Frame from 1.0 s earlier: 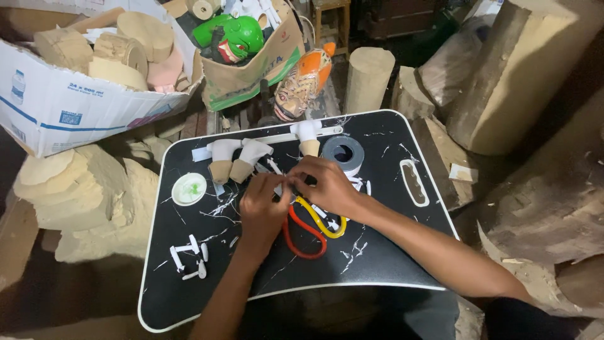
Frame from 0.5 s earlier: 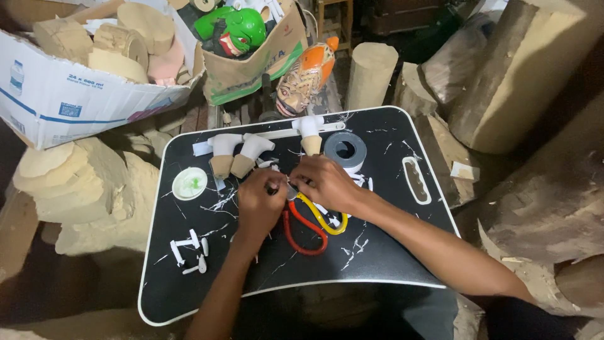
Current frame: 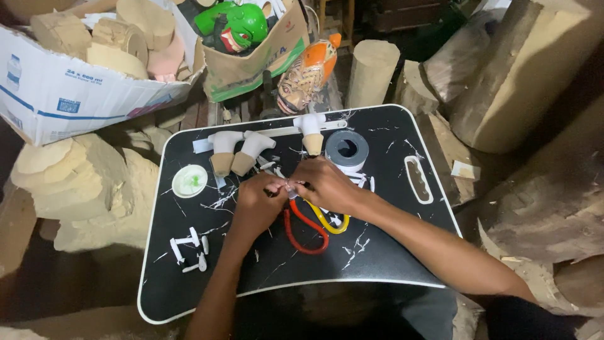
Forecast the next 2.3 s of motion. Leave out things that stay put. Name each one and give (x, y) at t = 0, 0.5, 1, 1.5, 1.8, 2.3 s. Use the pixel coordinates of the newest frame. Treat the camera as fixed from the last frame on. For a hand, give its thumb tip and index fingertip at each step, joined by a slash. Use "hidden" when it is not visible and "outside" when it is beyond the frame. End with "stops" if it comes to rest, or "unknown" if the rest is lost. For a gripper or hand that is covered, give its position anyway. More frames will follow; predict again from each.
right hand: (291, 186)/(293, 187) (289, 186)/(292, 186) (295, 182)/(297, 178) (291, 183)/(290, 179) (290, 182)/(287, 172) (289, 187)/(289, 185)

